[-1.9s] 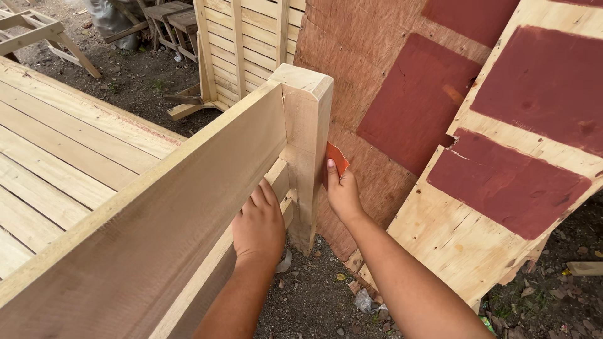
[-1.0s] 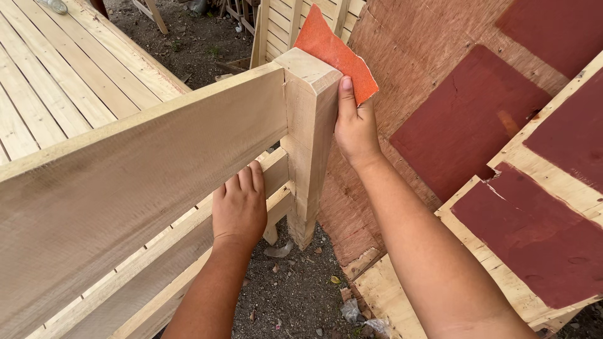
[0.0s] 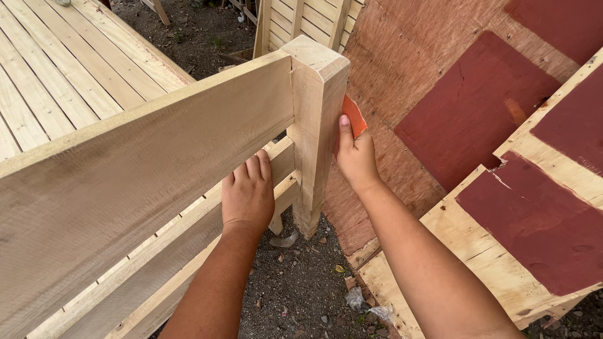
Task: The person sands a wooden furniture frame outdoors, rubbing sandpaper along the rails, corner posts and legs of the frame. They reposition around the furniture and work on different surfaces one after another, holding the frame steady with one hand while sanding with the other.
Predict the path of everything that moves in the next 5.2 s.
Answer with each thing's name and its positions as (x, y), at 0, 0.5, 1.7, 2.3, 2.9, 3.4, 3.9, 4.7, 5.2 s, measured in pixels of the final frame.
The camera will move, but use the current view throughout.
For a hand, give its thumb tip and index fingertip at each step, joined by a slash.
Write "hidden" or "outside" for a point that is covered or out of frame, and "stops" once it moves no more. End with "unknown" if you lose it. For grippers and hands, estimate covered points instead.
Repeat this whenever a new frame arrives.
orange sandpaper sheet with white printed back: (352, 116) (347, 135) (341, 83) (334, 122) (325, 74) (324, 159) (318, 179) (286, 91) (293, 107)
left hand: (264, 183)/(257, 152) (265, 181)/(258, 149) (270, 185)/(264, 152) (271, 186)/(264, 153) (271, 184)/(264, 152) (270, 183)/(263, 150) (315, 212)/(283, 159) (294, 94)/(276, 69) (304, 127)/(287, 98)
right hand: (344, 124)/(334, 140) (337, 139)/(354, 106) (322, 72)/(391, 48) (308, 129)/(365, 92) (298, 88)/(371, 30) (305, 172)/(353, 130) (327, 175)/(327, 171) (356, 151)/(342, 132) (342, 118)/(324, 99)

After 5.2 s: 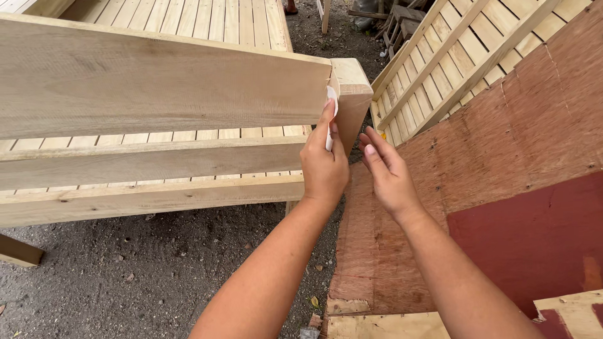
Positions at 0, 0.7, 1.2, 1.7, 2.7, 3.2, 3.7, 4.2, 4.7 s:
orange sandpaper sheet with white printed back: (332, 115) (322, 167) (315, 143) (318, 137) (331, 152) (337, 178) (333, 174) (331, 193) (324, 174)
left hand: (333, 136)/(330, 105) (321, 181)/(322, 156) (317, 151)/(306, 128) (322, 144)/(319, 129) (330, 165)/(327, 136) (328, 195)/(327, 168) (336, 190)/(327, 165) (338, 208)/(323, 180) (319, 185)/(319, 154)
right hand: (368, 148)/(368, 128) (352, 138)/(352, 124) (336, 162)/(350, 139) (342, 136)/(353, 114) (347, 134)/(358, 114) (351, 135)/(362, 112) stops

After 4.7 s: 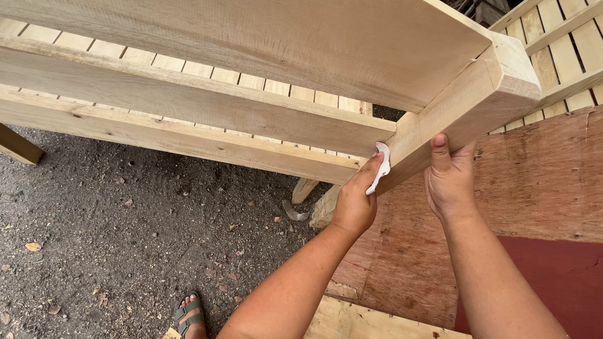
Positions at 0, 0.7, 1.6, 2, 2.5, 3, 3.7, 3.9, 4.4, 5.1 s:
orange sandpaper sheet with white printed back: (382, 168) (407, 155) (393, 158) (376, 165) (365, 159) (351, 176) (338, 198) (351, 189) (350, 189) (366, 188)
left hand: (371, 177)/(385, 144) (385, 177)/(401, 145) (370, 181)/(388, 153) (365, 187)/(377, 156) (357, 181)/(367, 158) (344, 190)/(358, 167) (327, 215)/(341, 193) (344, 203)/(354, 175) (349, 208)/(353, 179) (361, 207)/(361, 174)
right hand: (442, 139)/(456, 112) (443, 139)/(455, 110) (440, 138)/(455, 111) (405, 157)/(410, 145) (387, 169)/(403, 153) (386, 205)/(407, 176) (390, 205)/(408, 178) (389, 206)/(400, 180) (388, 207)/(400, 179) (389, 205)/(398, 174)

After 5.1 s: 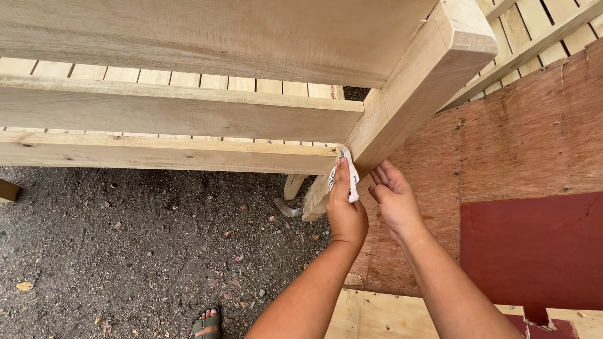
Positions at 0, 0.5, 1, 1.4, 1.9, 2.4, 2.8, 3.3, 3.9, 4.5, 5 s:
orange sandpaper sheet with white printed back: (349, 174) (324, 194) (333, 213) (383, 165) (373, 164) (353, 159) (348, 162) (355, 150) (359, 144) (356, 149) (381, 116)
left hand: (347, 194)/(341, 161) (334, 221)/(319, 179) (317, 188)/(313, 187) (377, 145)/(356, 129) (358, 164)/(340, 132) (326, 158)/(326, 141) (331, 137)/(318, 131) stops
right hand: (374, 188)/(379, 155) (325, 199)/(322, 182) (340, 216)/(344, 209) (394, 171)/(404, 169) (362, 163)/(398, 156) (345, 151)/(399, 152) (346, 147)/(394, 147) (350, 136)/(406, 136) (353, 133)/(406, 135) (353, 138)/(409, 135) (377, 111)/(439, 105)

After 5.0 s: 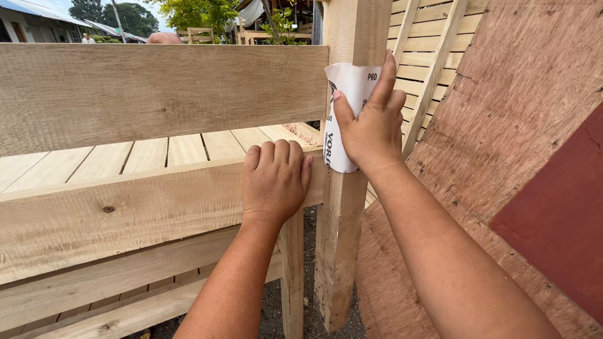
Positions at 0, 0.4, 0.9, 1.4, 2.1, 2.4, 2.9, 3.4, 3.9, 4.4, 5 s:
orange sandpaper sheet with white printed back: (349, 111) (345, 159) (348, 165) (348, 152) (346, 170) (346, 182) (348, 190) (349, 187) (352, 177) (354, 169) (356, 144)
right hand: (342, 105)/(393, 66) (351, 134)/(388, 106) (345, 146)/(384, 120) (341, 128)/(385, 105) (340, 147)/(383, 123) (336, 158)/(382, 129) (333, 166)/(380, 138) (333, 164)/(381, 137) (339, 154)/(385, 129) (338, 144)/(383, 118) (346, 127)/(388, 103)

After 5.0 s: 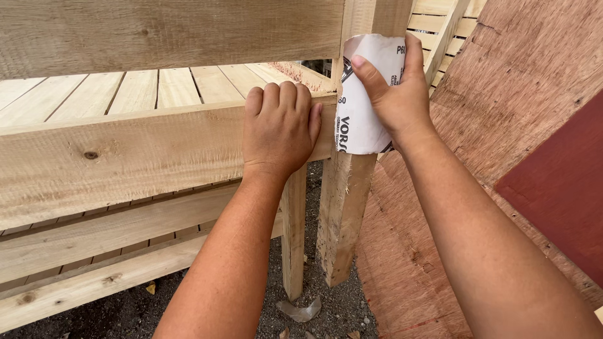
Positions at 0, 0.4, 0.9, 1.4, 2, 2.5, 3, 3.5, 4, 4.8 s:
orange sandpaper sheet with white printed back: (367, 94) (365, 95) (371, 77) (342, 212) (348, 174) (349, 168) (346, 188) (344, 189) (346, 201) (349, 155)
right hand: (359, 72)/(407, 48) (360, 67)/(405, 50) (359, 52)/(414, 25) (330, 210)/(372, 183) (337, 165)/(380, 139) (337, 160)/(381, 132) (336, 181)/(377, 152) (331, 179)/(371, 147) (330, 191)/(377, 160) (348, 151)/(384, 123)

